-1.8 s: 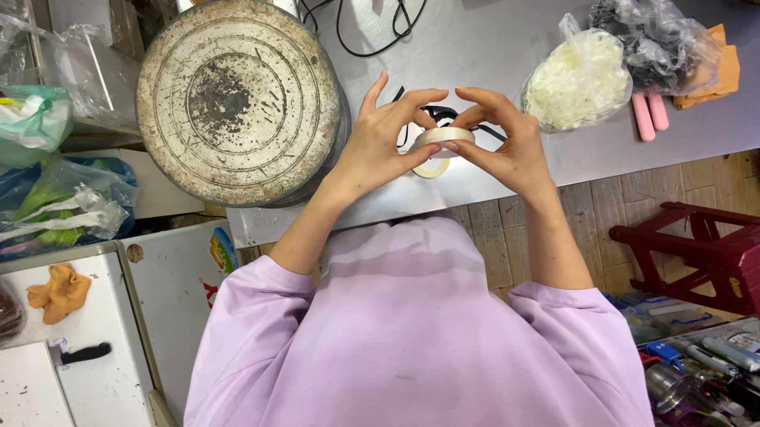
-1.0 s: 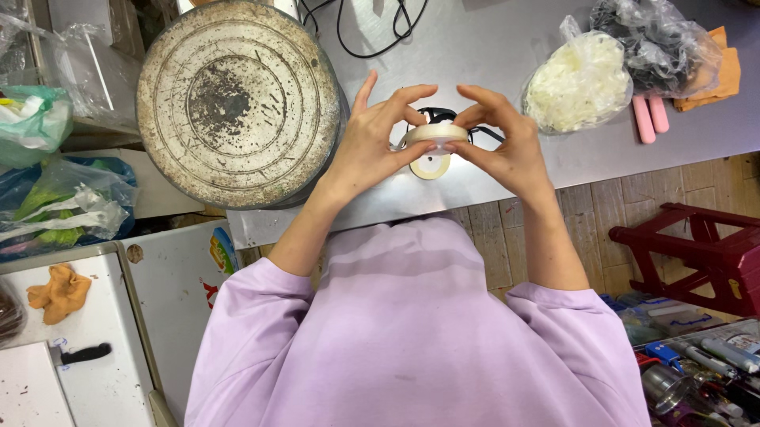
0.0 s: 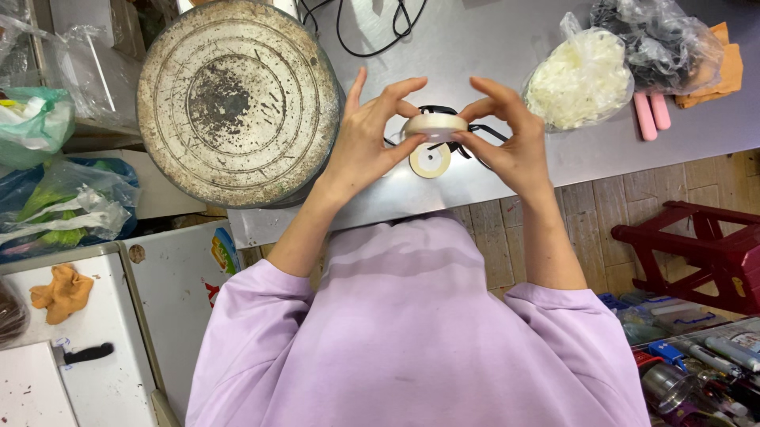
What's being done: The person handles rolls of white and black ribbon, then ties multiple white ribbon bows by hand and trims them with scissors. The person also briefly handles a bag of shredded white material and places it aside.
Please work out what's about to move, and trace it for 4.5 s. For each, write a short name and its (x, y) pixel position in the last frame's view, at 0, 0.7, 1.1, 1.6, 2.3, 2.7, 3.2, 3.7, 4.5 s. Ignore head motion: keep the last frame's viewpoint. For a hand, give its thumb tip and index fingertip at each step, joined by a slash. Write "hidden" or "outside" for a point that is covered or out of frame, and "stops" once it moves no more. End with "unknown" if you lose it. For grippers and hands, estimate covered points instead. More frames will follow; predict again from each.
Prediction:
cream ribbon roll: (436, 127) (432, 135) (447, 130) (437, 134) (439, 135) (434, 134) (431, 131) (435, 131) (452, 128)
left hand: (426, 140)/(424, 80) (437, 141)/(436, 85) (433, 141)/(432, 83) (433, 143)/(434, 83) (438, 142)/(440, 82) (441, 142)/(440, 81) (441, 140)/(439, 79) (442, 139)/(438, 81) (444, 127)/(446, 108)

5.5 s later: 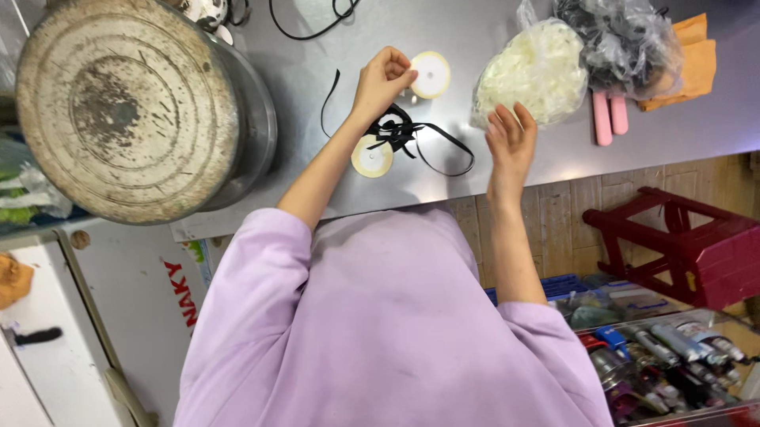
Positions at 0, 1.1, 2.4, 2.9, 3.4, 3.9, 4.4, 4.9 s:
cream ribbon roll: (429, 75) (453, 44) stops
cream ribbon roll: (372, 155) (326, 146) hidden hidden hidden hidden hidden hidden
black ribbon roll: (391, 126) (391, 126) (389, 120) (378, 102) outside (476, 24) (498, 128) (483, 78)
left hand: (415, 71)/(406, 67) (354, 154)/(308, 114) (311, 150)/(302, 130) (374, 101)/(357, 80) outside (448, 36)/outside (473, 112)/(517, 102) (488, 89)/(472, 46)
right hand: (491, 127)/(518, 104) (469, 107)/(469, 88) (390, 110)/(392, 95) (384, 94)/(380, 61) (447, 4)/outside (466, 29)/outside (507, 106)/outside (508, 83)/(507, 29)

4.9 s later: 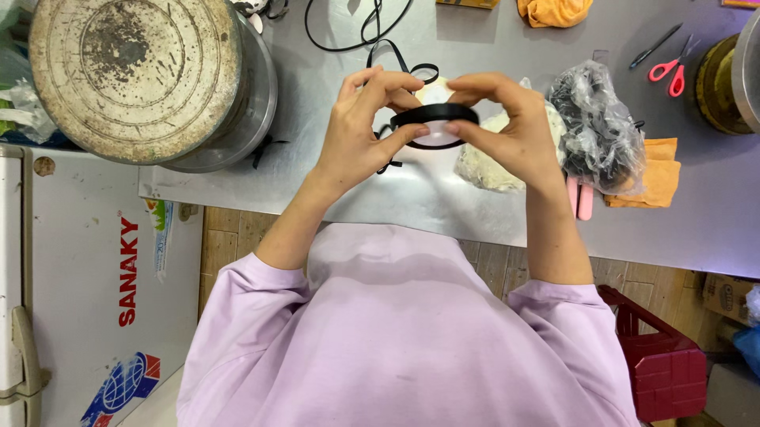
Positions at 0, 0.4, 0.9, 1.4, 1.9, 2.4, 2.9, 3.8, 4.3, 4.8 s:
black ribbon roll: (435, 123) (426, 122) (423, 112) (451, 99) (429, 111) (427, 111) (468, 93) (435, 114) (453, 112) (477, 95)
left hand: (429, 131)/(417, 89) (434, 128)/(424, 71) (434, 116)/(435, 53) (420, 109)/(403, 59) (433, 108)/(425, 54) (444, 115)/(434, 46) (435, 105)/(417, 41) (451, 115)/(440, 54) (441, 112)/(429, 48) (441, 112)/(424, 53)
right hand: (454, 134)/(459, 88) (443, 142)/(460, 78) (438, 134)/(466, 68) (478, 102)/(521, 63) (443, 116)/(473, 60) (445, 121)/(487, 47) (488, 96)/(553, 32) (450, 125)/(488, 57) (455, 120)/(503, 52) (490, 107)/(547, 49)

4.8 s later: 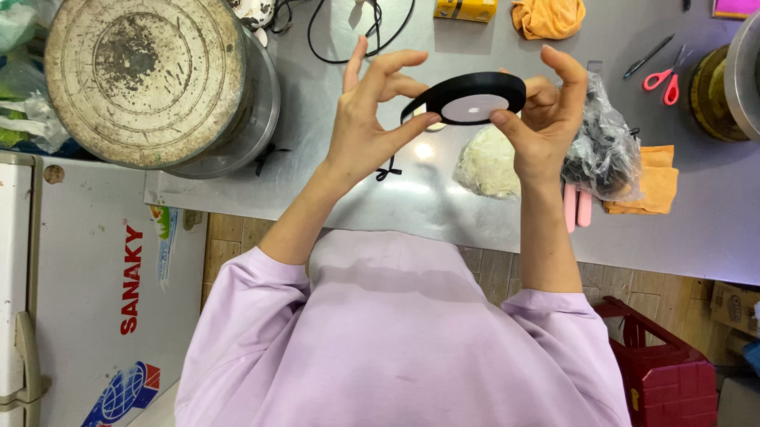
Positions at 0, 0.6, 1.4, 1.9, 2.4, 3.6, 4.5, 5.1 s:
black ribbon roll: (473, 100) (446, 116) (474, 118) (461, 124) (407, 106) (379, 94) stops
plastic bag of black ribbon bows: (601, 145) (601, 145) (601, 145) (601, 145) (601, 145) (601, 145) (601, 145) (616, 125)
small bunch of black ribbon bows: (388, 170) (388, 170) (388, 170) (388, 170) (388, 170) (371, 159) (541, 76) (500, 77)
single black ribbon bow: (268, 154) (268, 154) (268, 154) (268, 154) (268, 154) (326, 144) (478, 146) (509, 100)
left hand: (438, 116)/(421, 59) (440, 120)/(436, 105) (455, 120)/(453, 109) (446, 112)/(443, 100) (385, 99)/(384, 75) (317, 161)/(319, 150) (449, 156)/(456, 139) (496, 115)/(504, 90)
right hand: (485, 112)/(539, 56) (470, 125)/(510, 85) (479, 119)/(520, 87) (466, 120)/(503, 77) (423, 115)/(443, 86) (379, 171)/(379, 164) (544, 75)/(554, 64) (636, 143)/(656, 140)

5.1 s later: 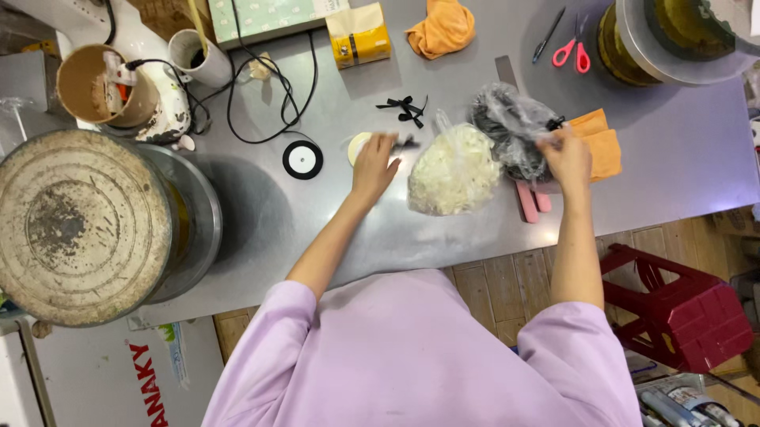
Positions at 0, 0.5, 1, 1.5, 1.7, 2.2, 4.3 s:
plastic bag of black ribbon bows: (515, 126) (441, 162) (428, 183) (394, 205) (367, 192) (221, 248) (427, 144)
left hand: (399, 161)/(396, 138) (421, 169)/(406, 131) (391, 198)/(388, 194) (353, 228)/(343, 219) (309, 239)/(300, 236) (260, 290)/(255, 275) (354, 122)/(351, 105)
right hand: (536, 140)/(553, 131) (425, 222)/(421, 201) (459, 203)/(464, 194) (454, 224)/(458, 221) (444, 248)/(442, 244) (406, 146)/(408, 104) (464, 113)/(471, 84)

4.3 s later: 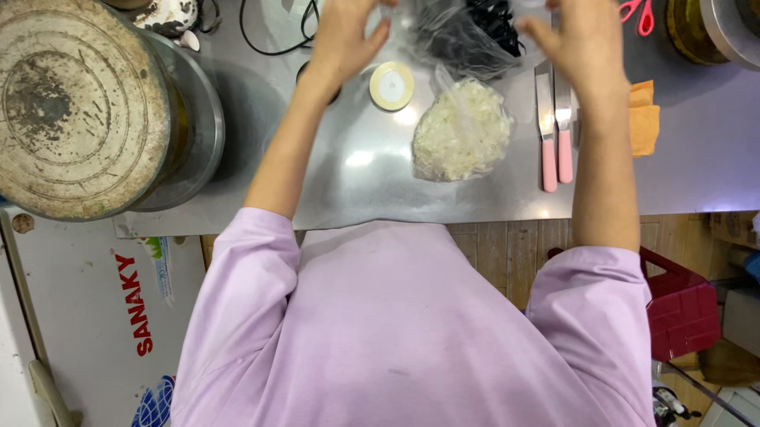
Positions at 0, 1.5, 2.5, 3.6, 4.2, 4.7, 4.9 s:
plastic bag of white ribbon bows: (461, 130) (461, 135) (389, 147) (447, 130) (475, 127) (466, 116) (461, 118)
left hand: (393, 37)/(393, 15) (441, 140)/(451, 117) (357, 123)/(353, 99) (460, 148)/(469, 133) (468, 109)/(486, 90) (449, 100)/(437, 57) (416, 128)/(400, 87)
right hand: (521, 45)/(538, 9) (496, 153)/(518, 127) (412, 135)/(410, 125) (456, 194)/(490, 120) (481, 180)/(517, 108) (499, 142)/(558, 95) (500, 131)/(529, 114)

